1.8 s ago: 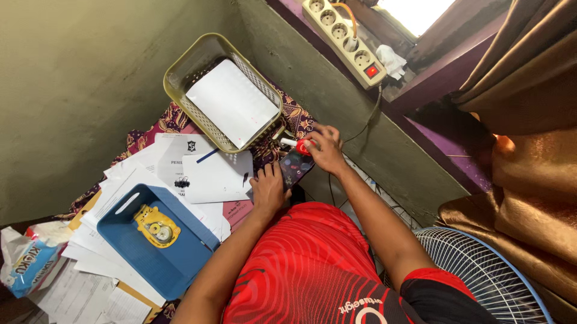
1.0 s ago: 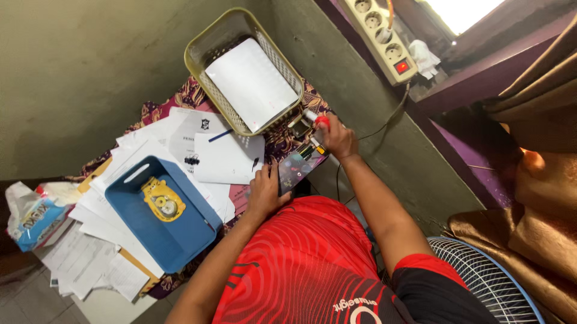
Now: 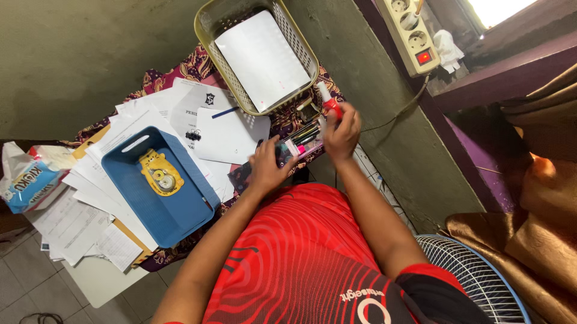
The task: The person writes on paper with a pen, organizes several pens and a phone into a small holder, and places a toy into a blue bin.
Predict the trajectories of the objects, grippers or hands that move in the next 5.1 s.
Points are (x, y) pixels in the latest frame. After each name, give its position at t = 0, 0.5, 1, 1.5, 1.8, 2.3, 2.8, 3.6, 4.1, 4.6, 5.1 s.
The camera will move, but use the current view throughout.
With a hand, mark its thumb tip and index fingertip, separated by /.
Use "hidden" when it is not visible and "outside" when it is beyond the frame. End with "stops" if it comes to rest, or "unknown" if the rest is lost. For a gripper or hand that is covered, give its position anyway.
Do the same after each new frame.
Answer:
red and white correction fluid bottle: (330, 102) (282, 155) (289, 163) (290, 165) (290, 166) (289, 167) (293, 170) (290, 167) (278, 163) stops
pink highlighter: (301, 149) (299, 148) (300, 149) (302, 149) (305, 147) (312, 145) (332, 135) (340, 115) (332, 140) (307, 146) (314, 142)
left hand: (295, 162)/(277, 137) (284, 157)/(279, 141) (291, 170)/(295, 146) (291, 170)/(294, 147) (292, 172)/(294, 149) (287, 172)/(293, 146) (285, 169)/(295, 144) (289, 175)/(287, 143) (284, 178)/(266, 145) stops
right hand: (331, 111)/(339, 107) (299, 149)/(303, 148) (301, 147)/(306, 148) (307, 145)/(312, 146) (311, 143)/(315, 147) (328, 136)/(333, 140) (353, 129)/(351, 130) (356, 101)/(345, 102) (319, 144)/(333, 127) (298, 149)/(303, 145) (300, 145)/(306, 144)

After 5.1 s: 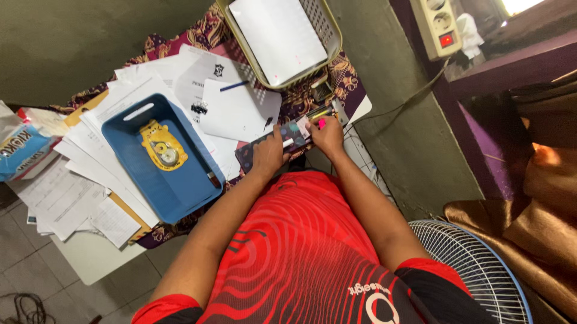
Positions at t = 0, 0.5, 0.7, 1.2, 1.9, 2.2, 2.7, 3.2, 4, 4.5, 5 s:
dark patterned sliding pencil case: (290, 135) (288, 136) (288, 135) (305, 126) (290, 132) (290, 132) (292, 129) (291, 132) (291, 129) (288, 129) (294, 130)
red and white correction fluid bottle: (287, 143) (283, 140) (282, 139) (266, 130) (281, 141) (287, 148) hidden hidden hidden hidden hidden
pink highlighter: (322, 123) (325, 127) (330, 127) (315, 126) (345, 114) (346, 114) (356, 111) (351, 116) (336, 120) (326, 127) (325, 131)
small folded pinkish paper: (305, 127) (305, 125) (307, 122) (288, 136) (292, 145) (293, 143) (285, 146) (285, 145) (294, 139) (302, 134) (286, 138)
left hand: (288, 158)/(274, 125) (289, 157)/(273, 125) (289, 154)/(273, 124) (282, 129)/(284, 128) (287, 142)/(283, 139) (300, 155)/(284, 144) (275, 155)/(272, 138) (279, 158)/(275, 136) (288, 150)/(281, 129) (295, 148)/(290, 126) (287, 152)/(277, 133)
right hand: (307, 126)/(312, 126) (314, 122)/(316, 122) (319, 117)/(322, 118) (296, 125)/(297, 126) (332, 114)/(348, 100) (340, 109)/(344, 108) (344, 104)/(348, 108) (338, 107)/(338, 118) (322, 110)/(325, 120) (307, 125)/(314, 125) (306, 135)/(316, 122)

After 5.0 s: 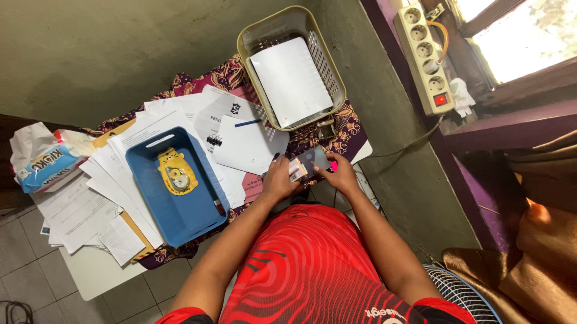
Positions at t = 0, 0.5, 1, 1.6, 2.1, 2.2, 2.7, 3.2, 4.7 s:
dark patterned sliding pencil case: (305, 163) (303, 164) (301, 164) (303, 165) (302, 169) (303, 165) (335, 158) (326, 157) (326, 160)
pink highlighter: (334, 166) (328, 162) (329, 163) (321, 166) (320, 166) (324, 163) (362, 153) (350, 134) (358, 144)
small folded pinkish paper: (297, 169) (297, 173) (301, 178) (299, 178) (299, 183) (299, 180) (323, 178) (319, 177) (311, 175)
small black and gold binder clip: (326, 130) (326, 130) (326, 130) (326, 130) (326, 130) (326, 130) (326, 130) (326, 130) (341, 148)
left hand: (296, 183)/(288, 164) (297, 186)/(289, 170) (298, 190)/(291, 166) (297, 191)/(290, 169) (292, 194)/(288, 170) (295, 194)/(291, 169) (316, 189)/(318, 164) (308, 182)/(311, 161) (306, 184)/(304, 162)
right hand: (315, 168)/(326, 157) (314, 169)/(328, 157) (314, 170)/(329, 158) (311, 177)/(317, 147) (318, 184)/(311, 151) (322, 183)/(313, 149) (352, 172)/(350, 140) (335, 147)/(346, 119) (350, 147)/(353, 141)

